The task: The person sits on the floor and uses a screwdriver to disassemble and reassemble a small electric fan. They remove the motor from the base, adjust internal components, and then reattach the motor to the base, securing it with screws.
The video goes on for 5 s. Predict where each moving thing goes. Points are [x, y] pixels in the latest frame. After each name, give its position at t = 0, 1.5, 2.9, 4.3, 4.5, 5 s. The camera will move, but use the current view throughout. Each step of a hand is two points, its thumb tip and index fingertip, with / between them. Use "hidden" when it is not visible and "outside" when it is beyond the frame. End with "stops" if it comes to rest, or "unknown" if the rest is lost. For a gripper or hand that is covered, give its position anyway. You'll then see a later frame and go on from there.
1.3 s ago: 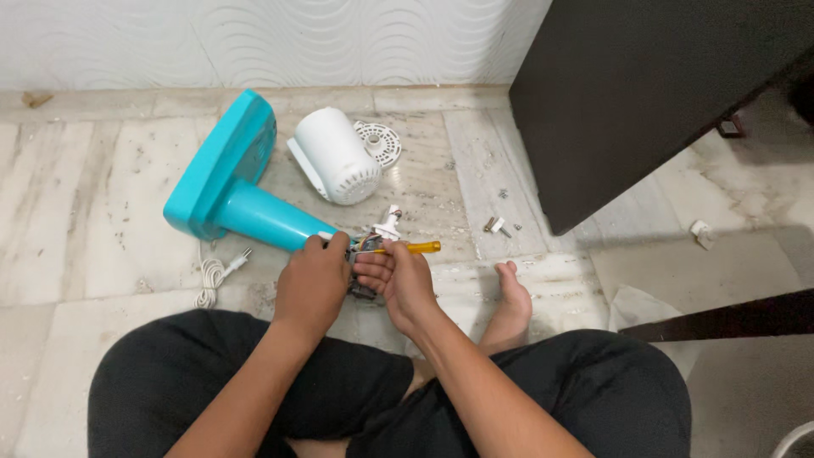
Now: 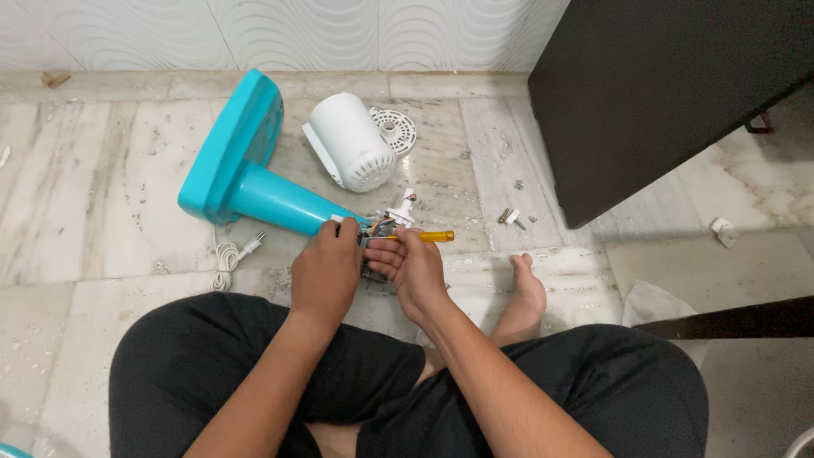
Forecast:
yellow-handled screwdriver: [420, 237] [399, 239] [484, 154] [435, 303] [446, 296] [450, 276]
grey metal fan motor: [379, 252] [366, 251] [366, 225] [364, 264] stops
left hand: [357, 245]/[349, 234] [343, 232]/[346, 237] [381, 201]/[379, 198] [348, 261]/[331, 239] [341, 254]/[321, 232] [358, 256]/[320, 227]
right hand: [402, 230]/[387, 235] [369, 235]/[374, 221] [473, 155]/[477, 153] [440, 321]/[433, 299] [448, 311]/[438, 292] [432, 276]/[440, 265]

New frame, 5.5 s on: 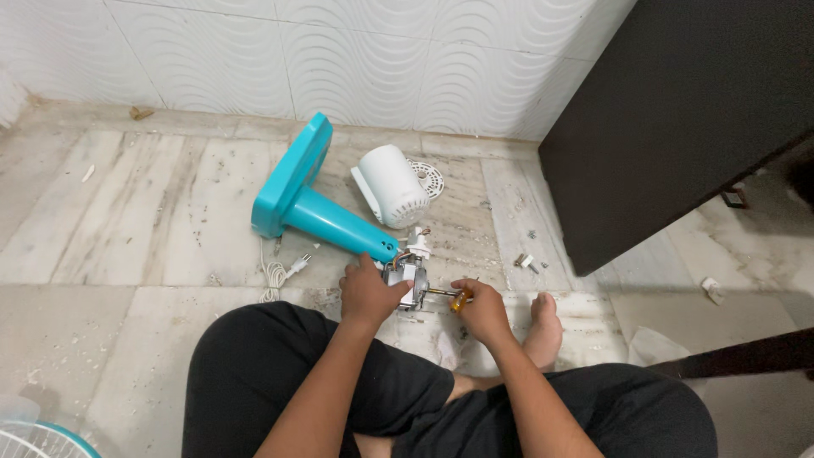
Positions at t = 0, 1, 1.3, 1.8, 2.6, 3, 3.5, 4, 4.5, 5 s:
yellow-handled screwdriver: [462, 299] [456, 277] [445, 282] [447, 280] [461, 278] [470, 272] [445, 270] [433, 276] [443, 273] [447, 272]
grey metal fan motor: [407, 284] [415, 282] [417, 277] [416, 275] [424, 266] [431, 263] [409, 265] [409, 268] [417, 265] [420, 263]
left hand: [409, 285]/[368, 260] [421, 286]/[384, 265] [418, 277]/[399, 268] [412, 269]/[391, 266] [417, 273]/[392, 259] [425, 277]/[404, 255] [409, 280]/[390, 277] [405, 293]/[385, 266] [412, 280]/[392, 259] [407, 275]/[386, 267]
right hand: [452, 301]/[454, 286] [439, 273]/[445, 264] [431, 272]/[437, 267] [429, 274]/[443, 271] [448, 257]/[427, 258] [459, 253]/[428, 254] [422, 261]/[416, 263] [413, 269]/[426, 267] [420, 270]/[444, 262] [423, 266]/[445, 256]

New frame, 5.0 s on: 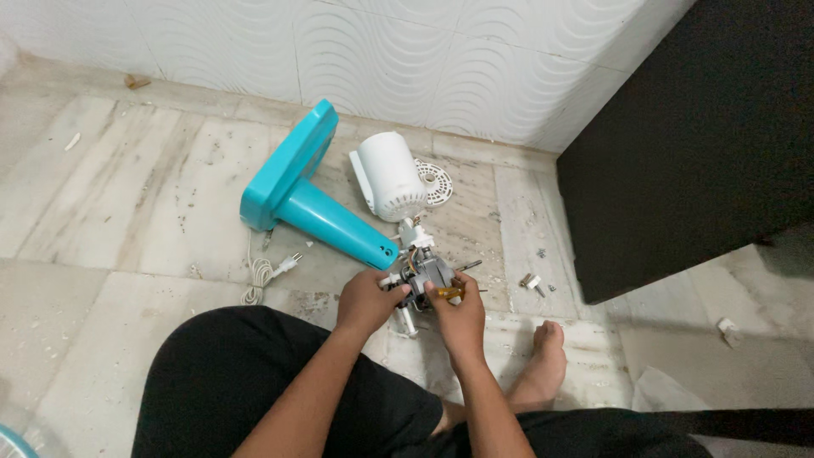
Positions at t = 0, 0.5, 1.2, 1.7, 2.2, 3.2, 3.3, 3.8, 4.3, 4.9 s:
yellow-handled screwdriver: [453, 293] [454, 293] [451, 294] [439, 322] [424, 333] [424, 339] [426, 337] [427, 338] [440, 328] [459, 327]
grey metal fan motor: [424, 279] [425, 280] [424, 278] [423, 283] [426, 285] [428, 285] [428, 284] [430, 285] [439, 273] [439, 273]
left hand: [408, 291]/[385, 278] [400, 283]/[381, 275] [403, 290]/[388, 271] [393, 268]/[392, 269] [404, 271]/[390, 282] [397, 268]/[403, 278] [395, 270]/[402, 276] [400, 270]/[403, 276] [393, 266]/[381, 258] [238, 189]/[267, 223]
right hand: [427, 284]/[452, 274] [427, 286]/[452, 275] [427, 287]/[451, 277] [413, 320]/[440, 313] [416, 336]/[421, 326] [417, 338]/[417, 332] [419, 340]/[421, 331] [419, 329]/[418, 330] [438, 326]/[436, 319] [449, 313]/[452, 306]

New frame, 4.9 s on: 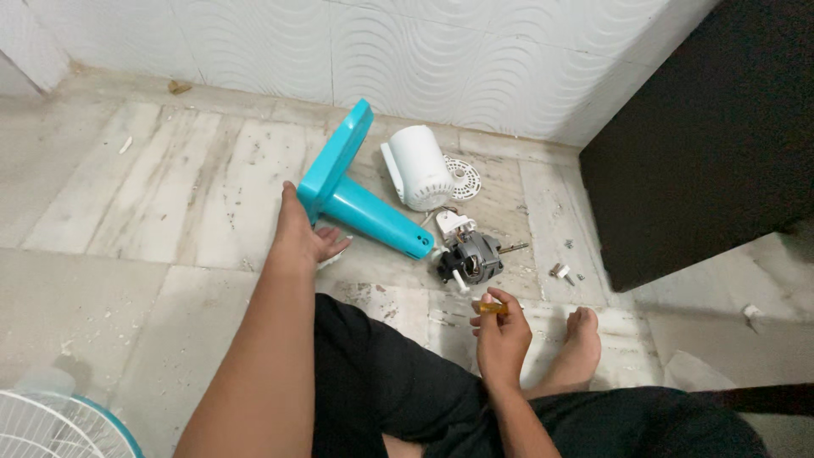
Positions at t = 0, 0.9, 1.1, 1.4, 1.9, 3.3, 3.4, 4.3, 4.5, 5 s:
yellow-handled screwdriver: [495, 308] [518, 324] [572, 311] [581, 261] [577, 281] [588, 343] [588, 339] [626, 234] [615, 229] [571, 225]
teal fan base: [348, 186] [415, 200] [459, 230] [472, 253] [478, 293] [470, 342] [468, 338] [448, 339] [449, 335] [457, 318]
white cylindrical capacitor: hidden [344, 205] [381, 218] [395, 237] [403, 324] [437, 377] stops
left hand: [285, 183]/[307, 216] [392, 278]/[378, 249] [412, 307]/[380, 260] [429, 320]/[397, 281] [429, 358]/[427, 371] [495, 419]/[493, 393] [553, 403]/[553, 375] [538, 263]/[493, 264] [522, 259]/[514, 253] [536, 258]/[514, 255]
right hand: [485, 295]/[487, 289] [515, 306]/[509, 296] [563, 287]/[565, 270] [567, 262]/[569, 243] [561, 259]/[564, 245] [574, 313]/[559, 290] [571, 308]/[555, 289] [607, 230]/[604, 224] [595, 229]/[593, 221] [557, 226]/[560, 217]

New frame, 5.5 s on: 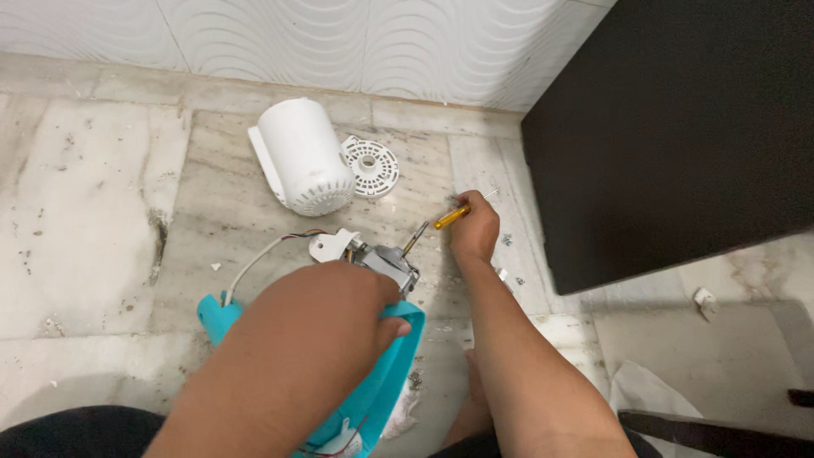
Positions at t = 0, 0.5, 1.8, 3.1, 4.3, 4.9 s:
yellow-handled screwdriver: [454, 215] [491, 210] [359, 401] [371, 431] [386, 403] [345, 364]
teal fan base: [356, 382] [307, 421] [124, 441] [170, 415] [155, 403] [143, 304]
white cylindrical capacitor: [341, 444] [341, 444] [341, 444] [253, 381] [267, 353] [327, 272]
left hand: [400, 335]/[387, 315] [356, 343]/[359, 303] outside outside outside [241, 392]/[245, 298]
right hand: [466, 214]/[461, 201] [480, 210]/[488, 202] [317, 377]/[337, 368] [336, 411]/[349, 393] [334, 389]/[351, 359] [302, 350]/[309, 321]

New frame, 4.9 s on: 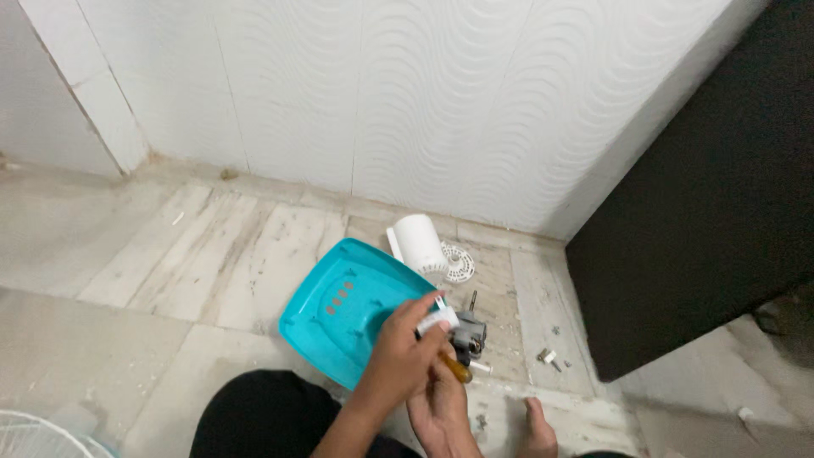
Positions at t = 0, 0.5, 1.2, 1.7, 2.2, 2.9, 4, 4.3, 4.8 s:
yellow-handled screwdriver: [453, 365] [462, 365] [494, 315] [476, 280] [469, 280] [458, 279] stops
teal fan base: [359, 313] [406, 278] [394, 286] [416, 270] [417, 268] [407, 271] [413, 267] stops
white cylindrical capacitor: [438, 321] [471, 332] [453, 309] [448, 289] [430, 275] [431, 279] stops
left hand: [443, 323]/[439, 296] [475, 340]/[474, 310] [458, 315]/[462, 293] [456, 298]/[457, 271] [436, 280]/[431, 267] [429, 282]/[427, 275] [437, 276]/[427, 275] stops
right hand: [431, 352]/[434, 338] [439, 345]/[432, 327] [493, 306]/[497, 304] [465, 264]/[468, 265] [460, 276]/[460, 273] [451, 277]/[454, 272] [451, 271]/[453, 266] [446, 268]/[451, 267] [450, 274]/[452, 269]

